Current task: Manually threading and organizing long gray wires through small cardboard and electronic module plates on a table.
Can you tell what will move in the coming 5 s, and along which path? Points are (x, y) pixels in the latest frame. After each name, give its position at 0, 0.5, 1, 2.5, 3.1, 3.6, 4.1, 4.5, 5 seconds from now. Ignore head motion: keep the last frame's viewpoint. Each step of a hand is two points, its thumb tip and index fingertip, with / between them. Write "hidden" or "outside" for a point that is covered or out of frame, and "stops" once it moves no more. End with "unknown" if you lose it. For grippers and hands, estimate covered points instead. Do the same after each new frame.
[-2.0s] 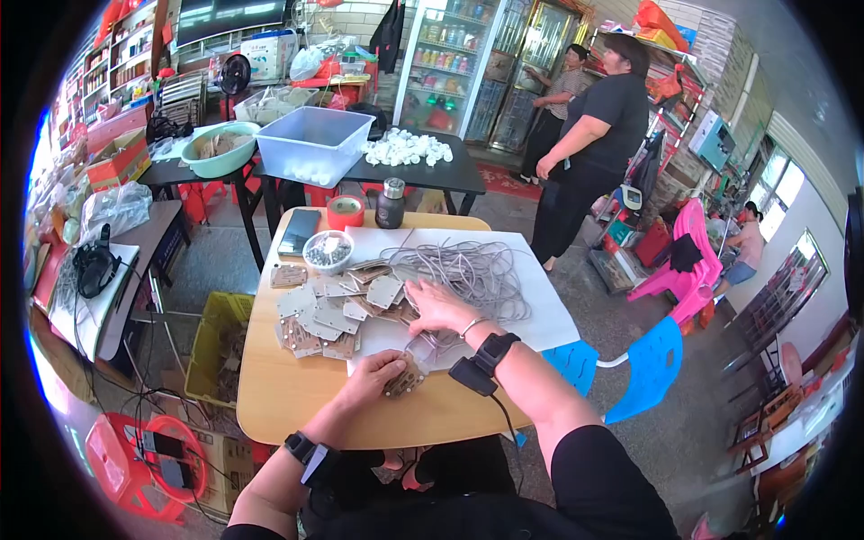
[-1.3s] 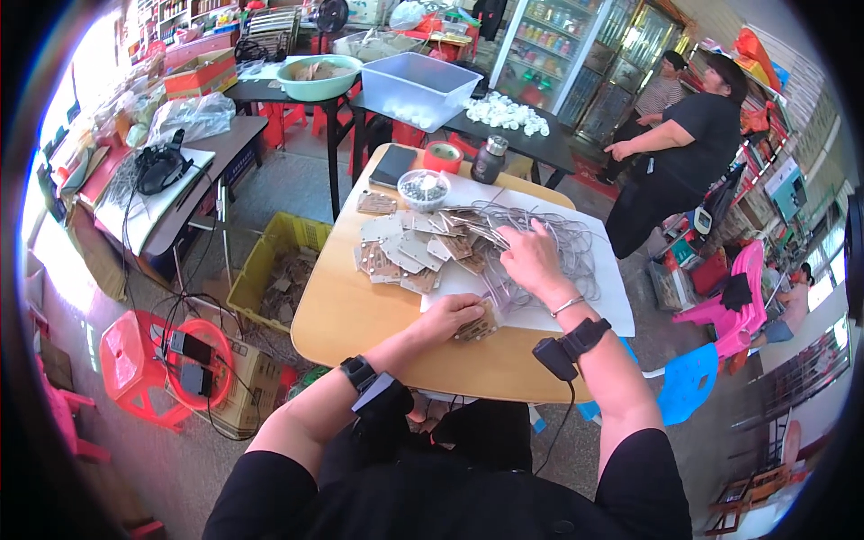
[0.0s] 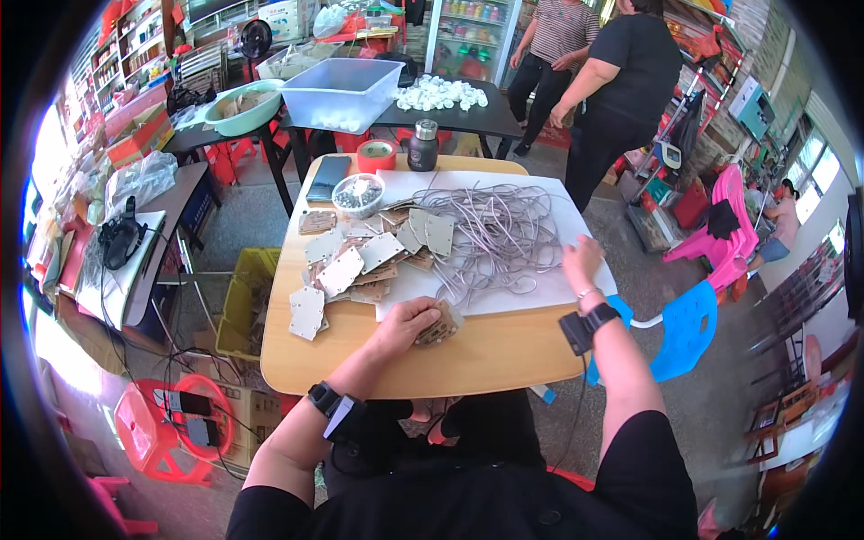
small stack of brown perforated plates: (439, 324) (435, 324) (433, 322) (438, 332) (429, 309) (426, 308) (428, 308) (430, 304) (431, 315)
long gray wire: hidden (542, 269) (491, 268) (496, 361) (542, 334) (539, 342) (540, 339) (542, 331) (549, 338)
left hand: (438, 313)/(445, 310) (435, 313)/(442, 311) (428, 310)/(440, 309) (432, 320)/(445, 318) (431, 300)/(433, 295) (430, 301)/(426, 297) (432, 307)/(428, 300) (434, 303)/(429, 297) (441, 316)/(437, 307)
right hand: (567, 246)/(579, 238) (551, 252)/(560, 244) (491, 263)/(501, 266) (427, 292)/(419, 294) (452, 296)/(452, 297) (437, 297)/(445, 301) (444, 299)/(448, 312) (444, 291)/(445, 303) (443, 302)/(447, 306)

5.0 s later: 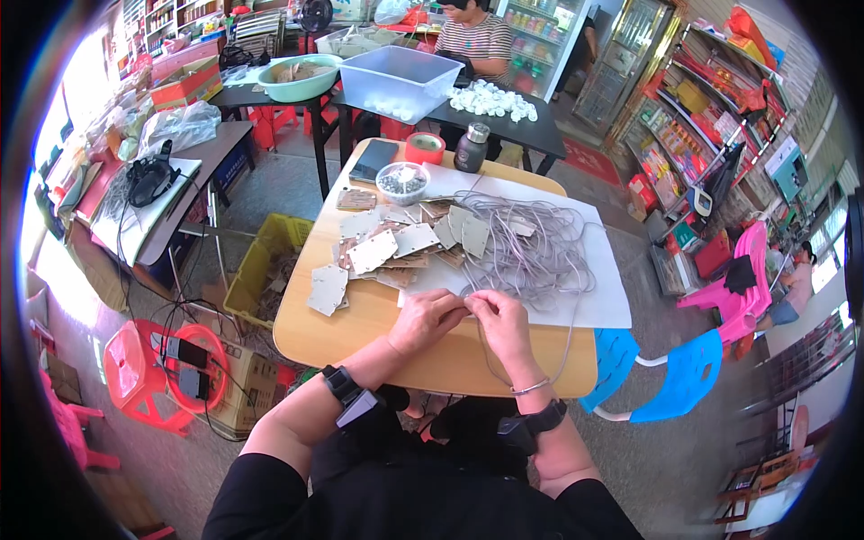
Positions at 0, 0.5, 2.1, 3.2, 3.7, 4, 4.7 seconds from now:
small stack of brown perforated plates: (456, 310) (458, 326) (462, 322) (473, 329) (468, 332) (467, 329) (459, 310)
long gray wire: (564, 354) (519, 323) (543, 322) (525, 320) (567, 309) (554, 305) (533, 328)
left hand: (465, 313)/(464, 303) (461, 328)/(461, 322) (458, 317)/(457, 311) (466, 325)/(468, 317) (462, 331)/(465, 322) (460, 328)/(463, 319) (453, 301)/(455, 300)
right hand: (470, 300)/(472, 304) (574, 301)/(568, 304) (594, 296)/(594, 298) (580, 294)/(577, 290) (672, 317)/(667, 306) (634, 297)/(631, 290) (593, 295)/(591, 289)

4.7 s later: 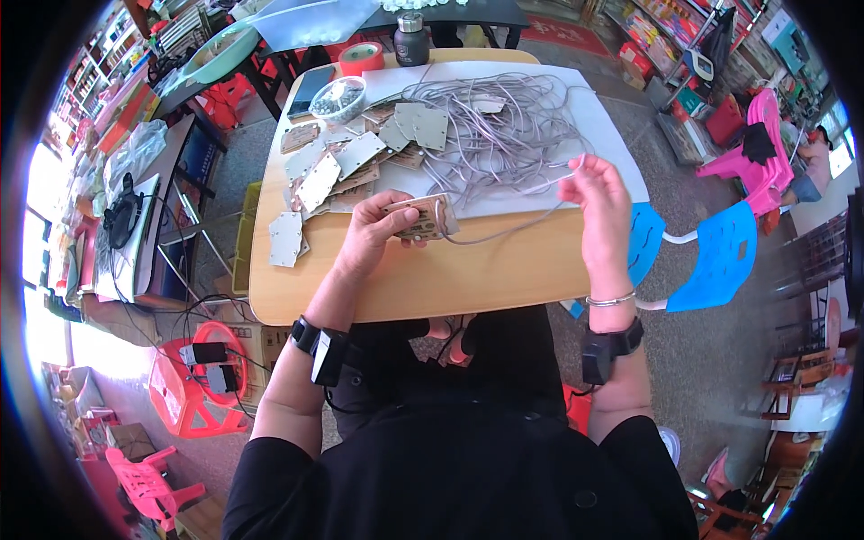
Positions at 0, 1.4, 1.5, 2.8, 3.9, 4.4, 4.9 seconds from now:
small stack of brown perforated plates: (424, 219) (444, 216) (443, 217) (445, 220) (432, 204) (445, 214) (445, 223)
long gray wire: (520, 220) (465, 247) (451, 225) (465, 251) (420, 303) (439, 227) (423, 265)
left hand: (412, 211)/(417, 208) (421, 198)/(433, 207) (424, 199)/(433, 214) (417, 222)/(441, 221) (405, 202)/(415, 210) (422, 210)/(436, 217) (426, 217)/(437, 226)
right hand: (586, 166)/(583, 160) (484, 213)/(477, 206) (464, 201)/(460, 196) (479, 190)/(477, 188) (538, 307)/(523, 291) (458, 109)/(445, 91) (455, 185)/(451, 179)

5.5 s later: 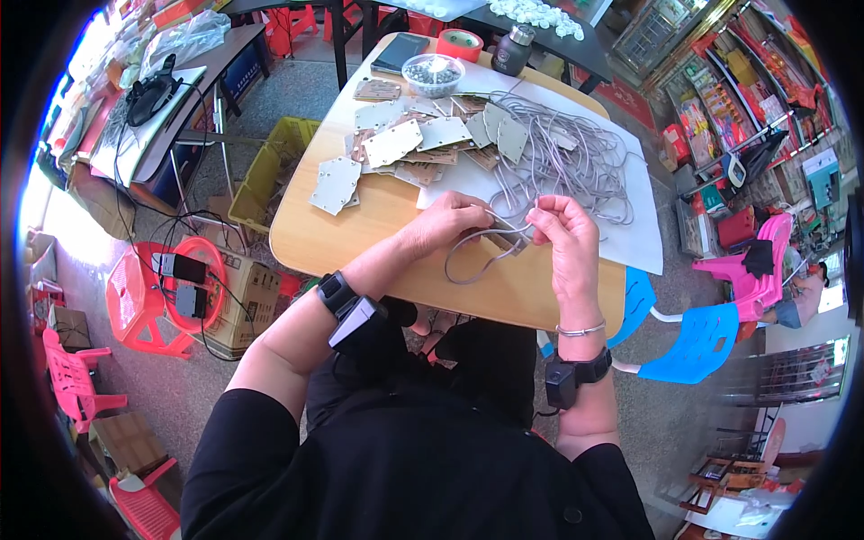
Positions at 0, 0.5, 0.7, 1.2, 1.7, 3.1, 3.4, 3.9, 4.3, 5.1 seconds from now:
small stack of brown perforated plates: (502, 235) (501, 235) (502, 236) (501, 236) (500, 237) (502, 249) (503, 251) (503, 253) (502, 251) (506, 261)
long gray wire: (470, 263) (467, 262) (468, 263) (467, 266) (467, 269) (475, 292) (475, 295) (488, 295) (493, 285) (566, 256)
left hand: (488, 217)/(489, 232) (489, 218)/(489, 234) (489, 217)/(490, 233) (487, 218)/(487, 233) (488, 220)/(488, 232) (493, 234)/(493, 240) (496, 236)/(495, 240) (499, 231)/(497, 238) (504, 231)/(502, 240) (503, 237)/(499, 248)
right hand: (535, 209)/(537, 202) (531, 213)/(534, 207) (531, 213)/(534, 207) (528, 214)/(531, 209) (524, 214)/(522, 208) (512, 234)/(509, 231) (512, 239)/(505, 240) (513, 239)/(510, 231) (530, 210)/(530, 209) (613, 183)/(613, 189)

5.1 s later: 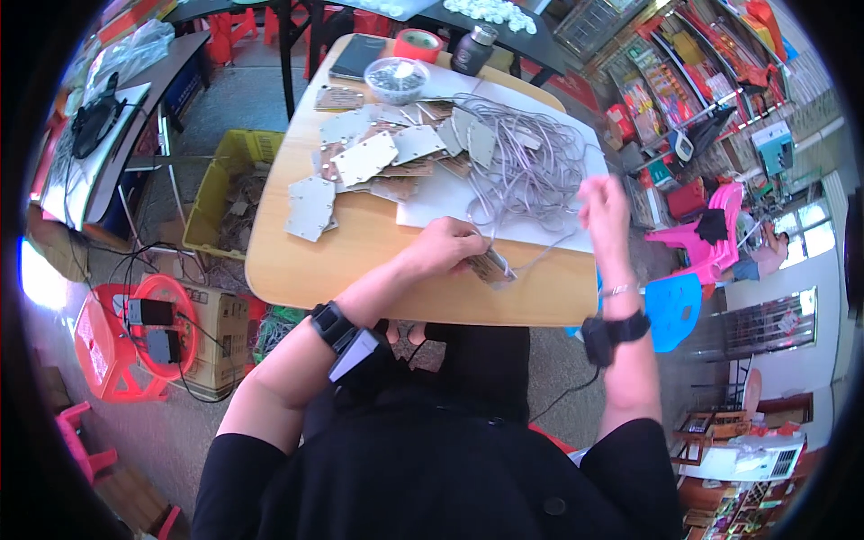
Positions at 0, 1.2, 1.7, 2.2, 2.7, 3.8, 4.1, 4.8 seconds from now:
small stack of brown perforated plates: (489, 266) (483, 247) (480, 225) (482, 222) (480, 217) (479, 218) (478, 219) (470, 237)
long gray wire: (543, 254) (577, 258) (475, 216) (467, 215) (466, 210) (469, 200) (467, 202) (469, 209)
left hand: (485, 244)/(479, 254) (471, 228)/(471, 237) (459, 210)/(468, 219) (461, 222)/(472, 227) (458, 216)/(471, 221) (472, 211)/(483, 224) (473, 214)/(484, 226) (474, 232)/(472, 229)
right hand: (584, 182)/(584, 187) (630, 240)/(624, 238) (483, 242)/(486, 241) (482, 246)/(484, 241) (476, 246)/(476, 240) (494, 225)/(498, 226) (491, 222)/(493, 228) (494, 234)/(496, 229)

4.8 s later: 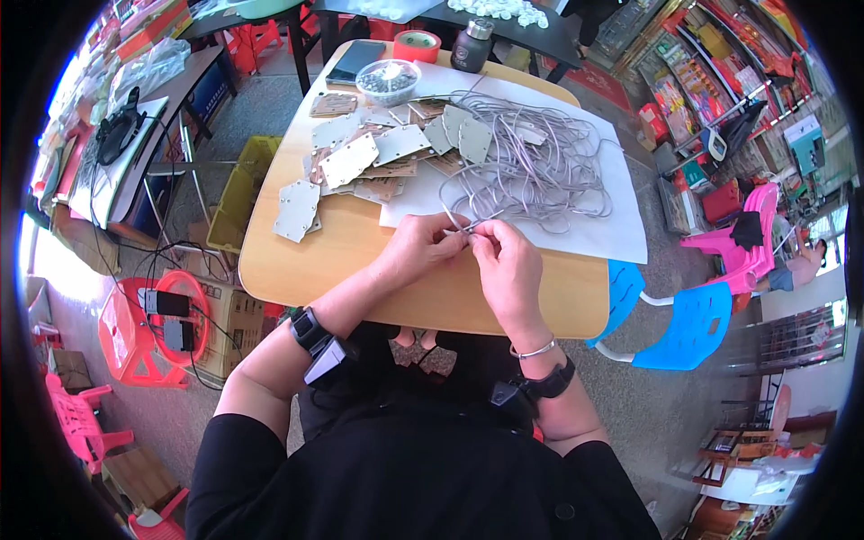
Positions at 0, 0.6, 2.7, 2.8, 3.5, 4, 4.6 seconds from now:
small stack of brown perforated plates: (460, 239) (484, 270) (453, 303) (452, 304) (441, 302) (450, 256) (432, 243)
long gray wire: (456, 209) (460, 229) (500, 231) (502, 234) (502, 257) (516, 253) (487, 249)
left hand: (463, 234)/(465, 231) (470, 251)/(480, 261) (470, 287)/(471, 282) (469, 292)/(470, 286) (456, 296)/(458, 291) (457, 233)/(457, 225) (445, 214)/(456, 220)
right hand: (481, 236)/(483, 230) (561, 198)/(558, 178) (487, 263)/(481, 263) (485, 266)/(480, 265) (514, 253)/(499, 262) (533, 258)/(515, 252) (525, 248)/(503, 247)

